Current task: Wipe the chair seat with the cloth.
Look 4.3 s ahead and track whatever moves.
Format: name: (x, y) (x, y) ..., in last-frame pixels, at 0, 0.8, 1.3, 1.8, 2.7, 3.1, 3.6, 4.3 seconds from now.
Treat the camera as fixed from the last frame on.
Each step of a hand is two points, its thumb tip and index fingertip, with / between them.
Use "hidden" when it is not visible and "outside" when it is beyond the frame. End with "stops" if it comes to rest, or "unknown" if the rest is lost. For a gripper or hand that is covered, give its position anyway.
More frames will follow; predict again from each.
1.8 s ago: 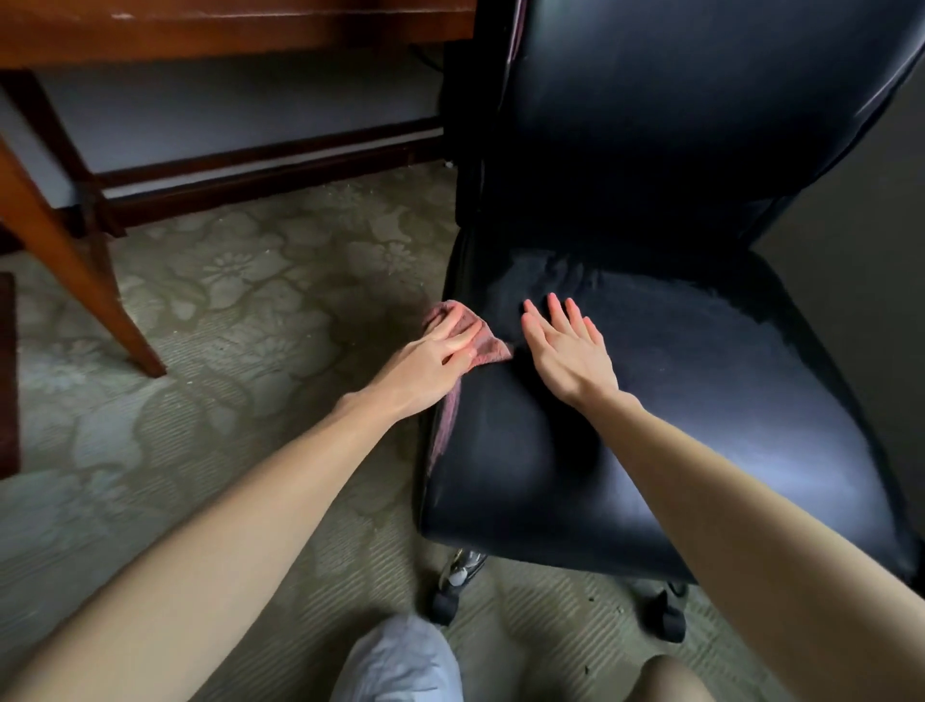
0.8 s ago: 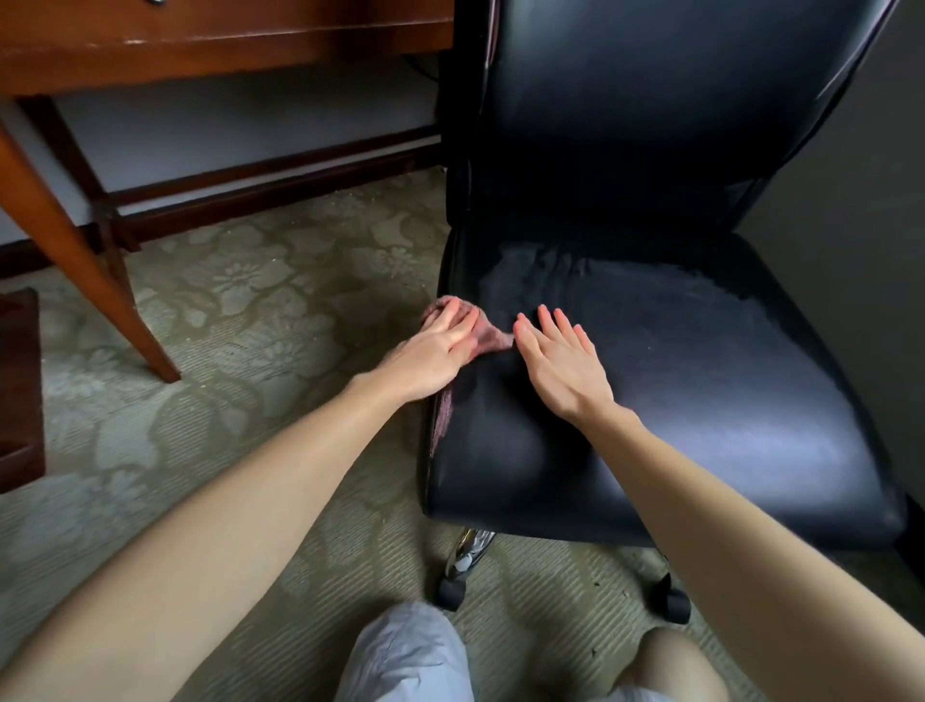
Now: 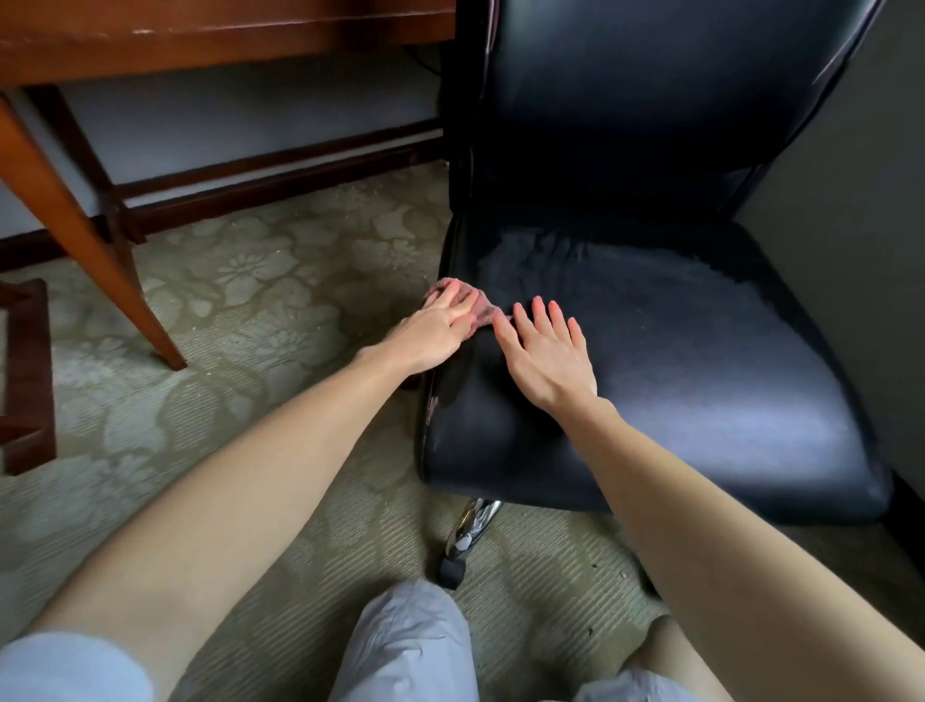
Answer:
pink cloth: (461, 304) (452, 347) (461, 392) (473, 340) (472, 349) (468, 275) (476, 238) (508, 201)
left hand: (473, 309)/(478, 287) (458, 354)/(468, 324) (463, 406)/(477, 364) (473, 350)/(485, 322) (474, 358)/(486, 331) (479, 274)/(481, 258) (476, 243)/(484, 223) (501, 212)/(520, 189)
right hand: (501, 320)/(519, 301) (502, 318)/(513, 300) (509, 331)/(518, 310) (537, 294)/(545, 264) (541, 300)/(540, 276) (541, 304)/(539, 278) (533, 229)/(542, 214) (566, 227)/(578, 211)

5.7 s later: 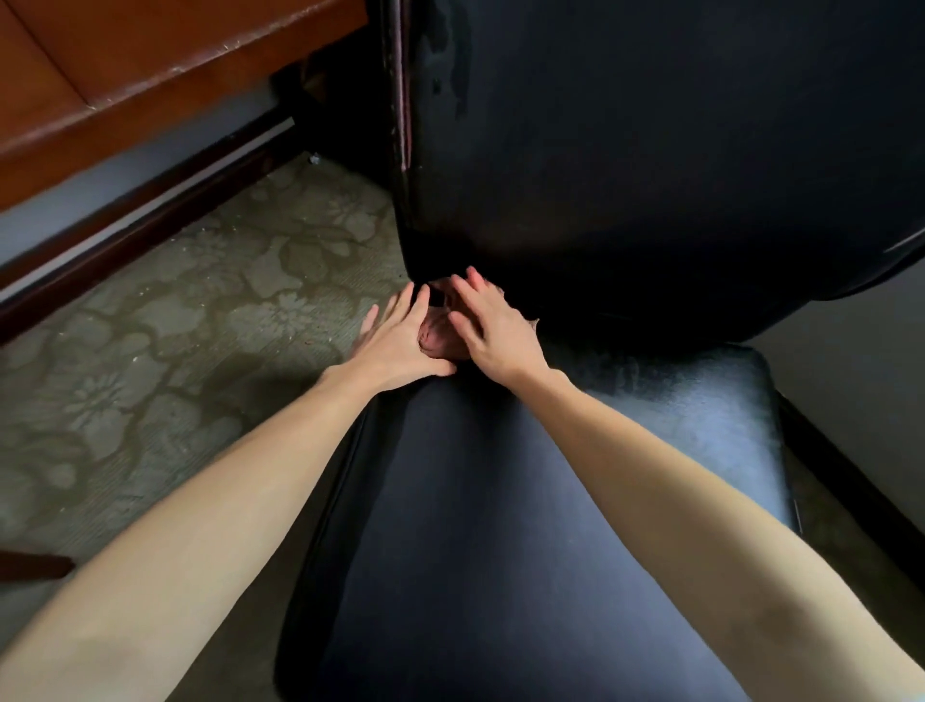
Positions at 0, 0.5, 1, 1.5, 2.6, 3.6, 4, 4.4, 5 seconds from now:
pink cloth: (455, 329) (542, 325) (577, 339) (641, 357) (580, 337) (700, 372) (674, 360) (754, 388) (766, 400)
left hand: (454, 366)/(421, 283) (475, 389)/(452, 299) (465, 398)/(447, 301) (467, 397)/(445, 303) (464, 393)/(441, 307) (566, 376)/(545, 318) (586, 353)/(569, 326) (594, 389)/(579, 328) (589, 407)/(580, 330)
right hand: (455, 315)/(457, 279) (509, 306)/(516, 288) (541, 328)/(542, 304) (592, 360)/(605, 318) (536, 335)/(540, 296) (655, 360)/(660, 327) (626, 348)/(633, 318) (715, 359)/(737, 341) (720, 381)/(748, 360)

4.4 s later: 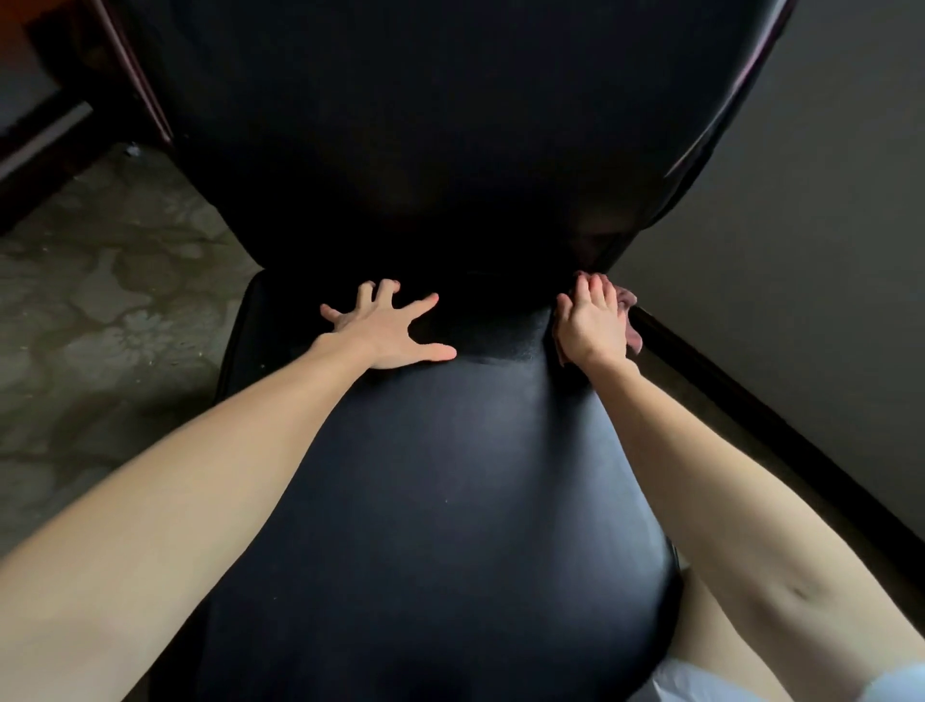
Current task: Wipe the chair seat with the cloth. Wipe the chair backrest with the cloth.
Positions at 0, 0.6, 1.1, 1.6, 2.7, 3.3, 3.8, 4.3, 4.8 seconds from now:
pink cloth: (601, 316) (611, 324) (572, 315) (625, 366) (655, 350) outside hidden hidden outside
left hand: (453, 350)/(433, 291) (454, 368)/(436, 293) (498, 392)/(478, 302) (521, 402)/(498, 307) (582, 355)/(556, 263) (808, 13)/outside unknown
right hand: (565, 296)/(582, 275) (570, 315)/(592, 291) (522, 319)/(530, 290) (589, 374)/(608, 347) (653, 337)/(641, 303) outside unknown

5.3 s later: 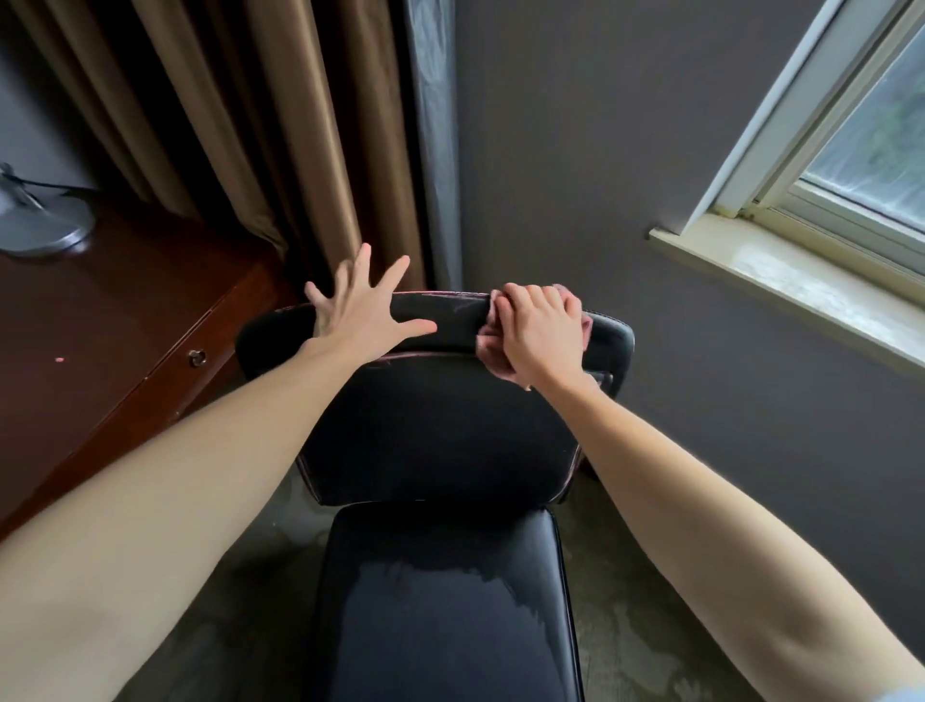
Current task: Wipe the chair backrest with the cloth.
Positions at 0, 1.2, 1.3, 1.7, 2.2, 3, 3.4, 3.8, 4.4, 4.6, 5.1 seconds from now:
pink cloth: (523, 337) (482, 327) (510, 335) (442, 327) (459, 332) (405, 337) (340, 345) (368, 339) (471, 345) (572, 359) (560, 349)
left hand: (433, 320)/(402, 253) (358, 319)/(316, 254) (352, 319)/(311, 252) (332, 323)/(284, 259) (311, 325)/(263, 262) (277, 335)/(226, 273) (256, 337)/(206, 275) (240, 335)/(195, 270) (382, 288)/(370, 255) (486, 288)/(477, 254) (490, 285)/(479, 266)
right hand: (507, 305)/(514, 311) (457, 293)/(464, 300) (483, 293)/(491, 283) (382, 290)/(392, 295) (426, 283)/(431, 301) (364, 289)/(379, 304) (301, 302)/(319, 312) (313, 295)/(330, 313) (463, 290)/(464, 294) (591, 310)/(583, 307) (537, 296)/(528, 295)

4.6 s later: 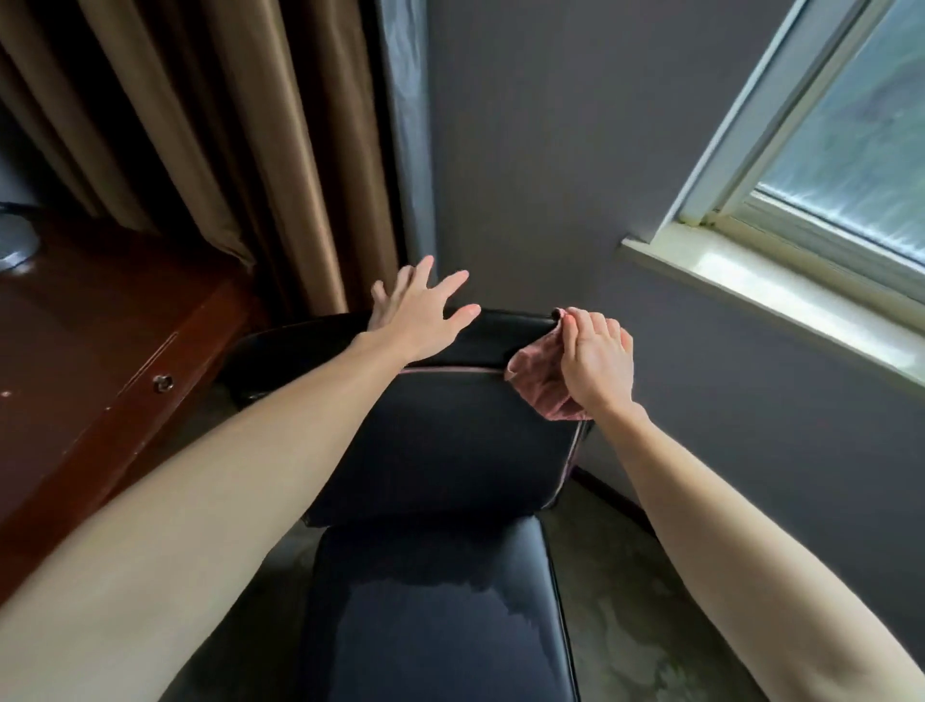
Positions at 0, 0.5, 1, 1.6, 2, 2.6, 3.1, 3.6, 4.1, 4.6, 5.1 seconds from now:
pink cloth: (559, 369) (548, 360) (554, 371) (563, 407) (564, 380) (558, 364) (567, 351) (553, 348) (556, 356) (540, 354) (512, 345)
left hand: (474, 303)/(463, 270) (478, 300)/(463, 281) (484, 299)/(466, 280) (546, 309)/(520, 283) (538, 304)/(511, 282) (530, 302)/(505, 280) (437, 290)/(408, 270) (418, 293)/(385, 274) (423, 290)/(397, 273) (422, 292)/(396, 273) (405, 293)/(369, 269)
right hand: (576, 321)/(567, 317) (524, 309)/(514, 308) (594, 338)/(613, 324) (611, 366)/(584, 357) (602, 338)/(570, 332) (590, 323)/(559, 320) (520, 300)/(512, 322) (518, 291)/(519, 321) (538, 305)/(544, 329) (521, 305)/(565, 307) (502, 306)/(513, 289)

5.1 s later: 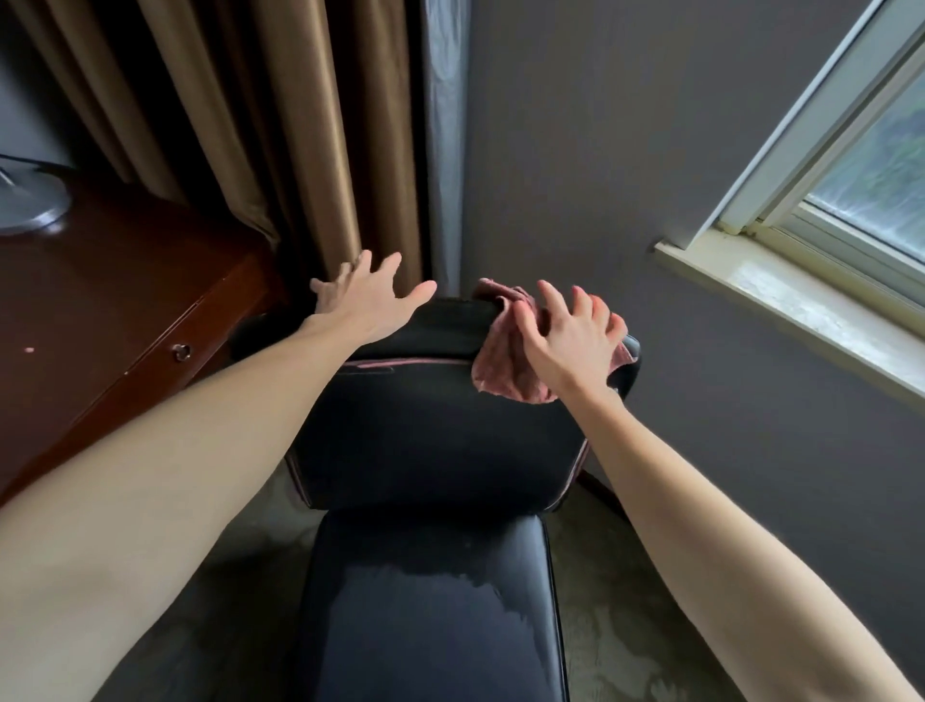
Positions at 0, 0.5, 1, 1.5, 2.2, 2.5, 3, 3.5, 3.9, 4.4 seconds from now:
pink cloth: (535, 344) (488, 335) (610, 373) (497, 333) (576, 356) (469, 336) (560, 349) (493, 338) (436, 334) (559, 352)
left hand: (429, 282)/(394, 254) (416, 279)/(386, 262) (425, 278)/(397, 264) (377, 279)/(359, 262) (383, 278)/(364, 258) (372, 280)/(355, 271) (375, 278)/(356, 274) (344, 312)/(341, 277) stops
right hand: (528, 303)/(540, 286) (451, 305)/(447, 284) (611, 324)/(604, 328) (458, 292)/(459, 310) (559, 305)/(553, 320) (435, 288)/(439, 307) (536, 298)/(535, 316) (473, 299)/(475, 301) (404, 294)/(405, 294) (542, 310)/(534, 315)

